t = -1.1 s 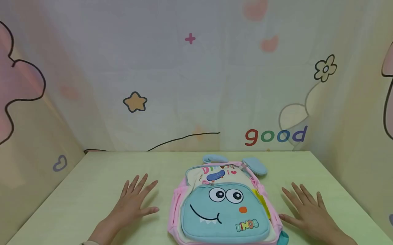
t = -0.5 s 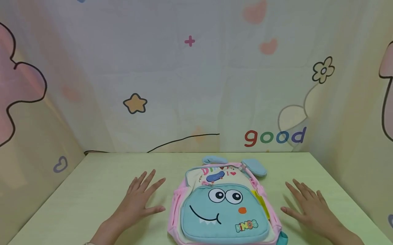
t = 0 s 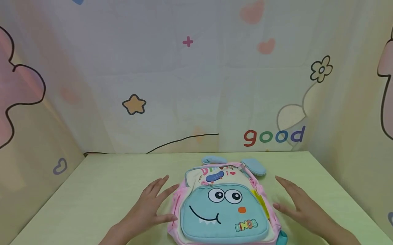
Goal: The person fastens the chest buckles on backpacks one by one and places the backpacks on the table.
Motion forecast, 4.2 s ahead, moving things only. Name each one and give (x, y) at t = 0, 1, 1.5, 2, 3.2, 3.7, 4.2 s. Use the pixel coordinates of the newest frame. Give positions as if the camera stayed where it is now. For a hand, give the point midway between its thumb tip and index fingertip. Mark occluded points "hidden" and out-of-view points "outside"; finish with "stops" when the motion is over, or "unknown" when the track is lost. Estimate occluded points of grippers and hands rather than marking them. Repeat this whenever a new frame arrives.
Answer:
pink and blue cartoon backpack: (223, 204) (223, 205) (223, 204) (220, 201) (212, 190) (206, 188) (201, 186)
left hand: (182, 196) (188, 215) (190, 213) (186, 201) (187, 170) (191, 165) (198, 164)
right hand: (271, 186) (256, 207) (255, 208) (255, 208) (243, 207) (233, 208) (225, 211)

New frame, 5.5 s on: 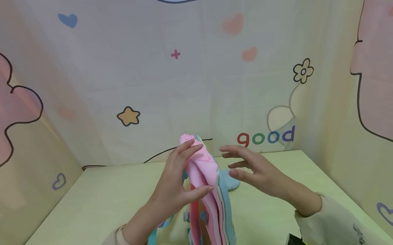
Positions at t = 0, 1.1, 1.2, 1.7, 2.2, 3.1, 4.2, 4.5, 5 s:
pink and blue cartoon backpack: (208, 191) (210, 189) (211, 189) (215, 187) (217, 187) (218, 187) (227, 188) (230, 188) (235, 189)
left hand: (209, 164) (200, 160) (198, 162) (188, 176) (185, 191) (200, 201) (222, 205) (225, 208) (225, 211)
right hand: (224, 158) (207, 155) (209, 155) (216, 154) (219, 153) (220, 154) (231, 152) (237, 154) (249, 159)

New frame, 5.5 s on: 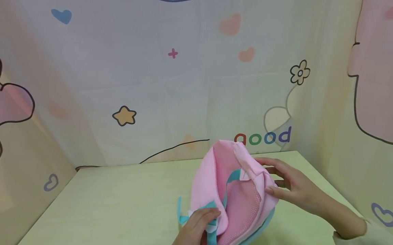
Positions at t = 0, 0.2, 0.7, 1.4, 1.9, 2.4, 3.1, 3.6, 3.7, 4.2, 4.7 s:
pink and blue cartoon backpack: (232, 194) (230, 196) (225, 202) (219, 209) stops
left hand: (220, 221) (219, 222) (219, 228) (218, 231) (220, 234) (215, 226) (200, 208) (194, 209) (193, 209) (192, 213) (192, 213)
right hand: (257, 171) (259, 176) (265, 191) (265, 213) (265, 211) (260, 201) (238, 193) (220, 197) (215, 199) (197, 212) (195, 216)

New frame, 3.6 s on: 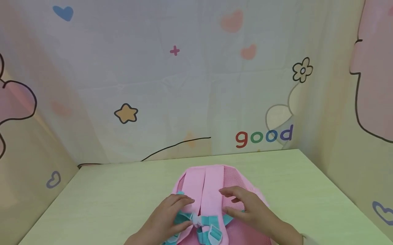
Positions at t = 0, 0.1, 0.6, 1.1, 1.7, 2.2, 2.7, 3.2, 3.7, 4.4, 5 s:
left hand: (196, 206) (195, 206) (194, 211) (194, 211) (193, 209) (192, 208) (196, 209) (196, 209) (196, 211) (198, 213) (198, 214)
right hand: (222, 195) (217, 196) (199, 209) (197, 213) (201, 211) (204, 213) (203, 213) (204, 213) stops

